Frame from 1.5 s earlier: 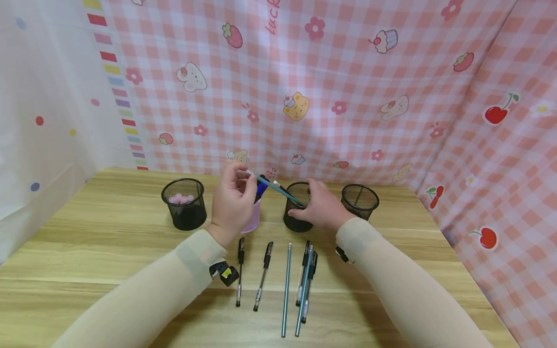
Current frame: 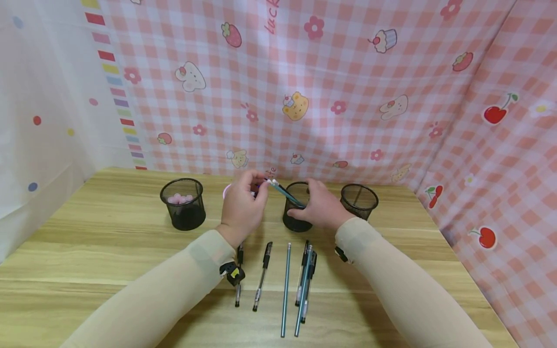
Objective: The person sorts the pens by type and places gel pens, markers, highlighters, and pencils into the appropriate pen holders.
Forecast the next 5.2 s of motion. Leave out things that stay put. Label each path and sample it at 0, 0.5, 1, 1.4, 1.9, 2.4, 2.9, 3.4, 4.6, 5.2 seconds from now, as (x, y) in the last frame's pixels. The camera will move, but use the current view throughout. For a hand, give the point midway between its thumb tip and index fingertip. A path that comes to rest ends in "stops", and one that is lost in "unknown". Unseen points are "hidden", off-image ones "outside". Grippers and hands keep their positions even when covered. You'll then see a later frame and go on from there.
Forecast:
teal pencil with white eraser: (286, 290) (286, 290) (286, 290) (286, 290) (286, 290) (286, 290) (286, 290) (277, 289) (272, 285) (276, 271)
left hand: (266, 179) (270, 182) (288, 212) (290, 237) (294, 250) (294, 256) (290, 257) (284, 256) (291, 249) (295, 233)

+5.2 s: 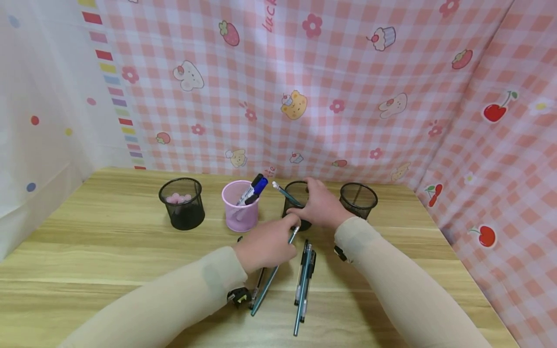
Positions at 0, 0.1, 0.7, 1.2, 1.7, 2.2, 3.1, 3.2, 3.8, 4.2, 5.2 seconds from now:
teal pencil with white eraser: (275, 271) (275, 269) (278, 246) (279, 231) (276, 209) (271, 192) (267, 179) (267, 179) (271, 185) (274, 187) (286, 194)
left hand: (295, 233) (294, 229) (287, 206) (280, 192) (268, 179) (258, 168) (243, 161) (243, 162) (247, 168) (250, 170) (261, 178)

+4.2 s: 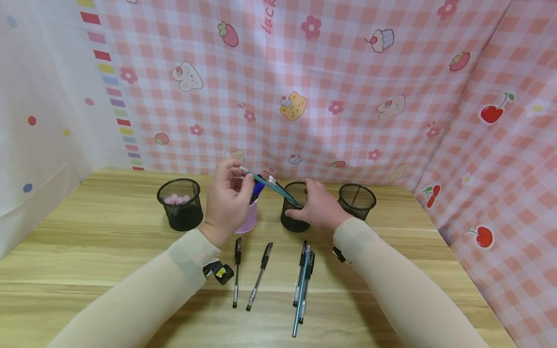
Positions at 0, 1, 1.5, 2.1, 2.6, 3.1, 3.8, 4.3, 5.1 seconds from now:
teal pencil with white eraser: (272, 188) (285, 195) (287, 197) stops
left hand: (248, 171) (260, 179) (264, 181) (270, 185) (271, 186) (271, 186) (293, 209) (307, 254) (312, 282)

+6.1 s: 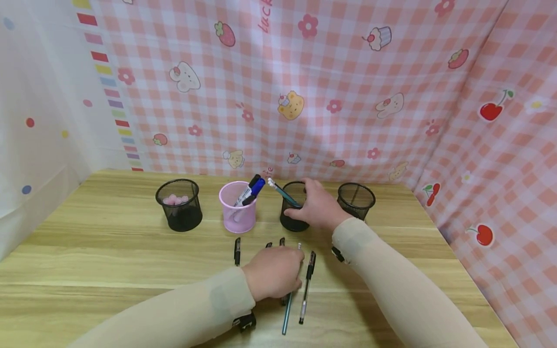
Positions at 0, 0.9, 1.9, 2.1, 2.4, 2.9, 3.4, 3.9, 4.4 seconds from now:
teal pencil with white eraser: (291, 294) (287, 293) (280, 292) (281, 288) (282, 278) (280, 269) (278, 266) (279, 263) (280, 251)
left hand: (298, 269) (292, 259) (297, 252) (297, 250) (298, 240) (294, 226) (291, 224) (291, 223) (287, 212)

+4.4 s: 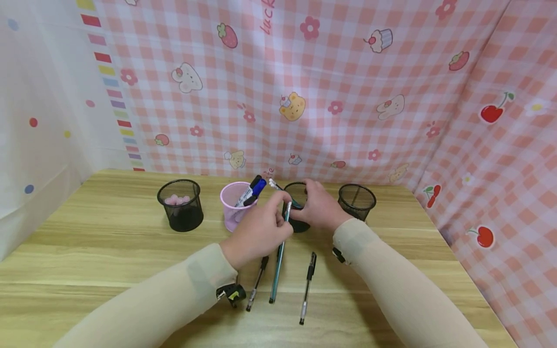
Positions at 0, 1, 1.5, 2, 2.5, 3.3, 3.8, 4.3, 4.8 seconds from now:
teal pencil with white eraser: (281, 251) (278, 214) (269, 193) (264, 179) (265, 178) (272, 185) (280, 192) (287, 195) (288, 197)
left hand: (288, 213) (268, 181) (254, 167) (242, 160) (240, 160) (250, 167) (257, 173) (265, 179) (269, 184)

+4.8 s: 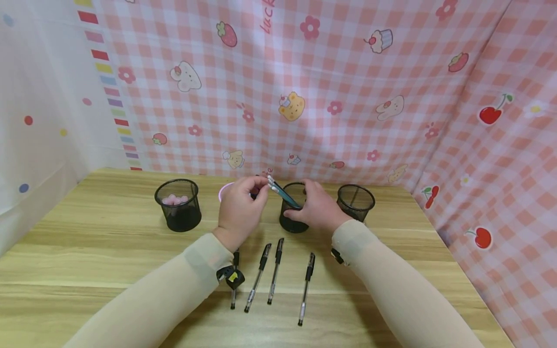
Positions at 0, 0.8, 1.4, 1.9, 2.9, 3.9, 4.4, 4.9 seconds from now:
left hand: (268, 184) (270, 185) (270, 186) (270, 188) (255, 214) (244, 232) (238, 242) (237, 249)
right hand: (291, 195) (291, 195) (291, 194) (291, 195) (291, 195) (315, 173) (334, 184) (339, 197)

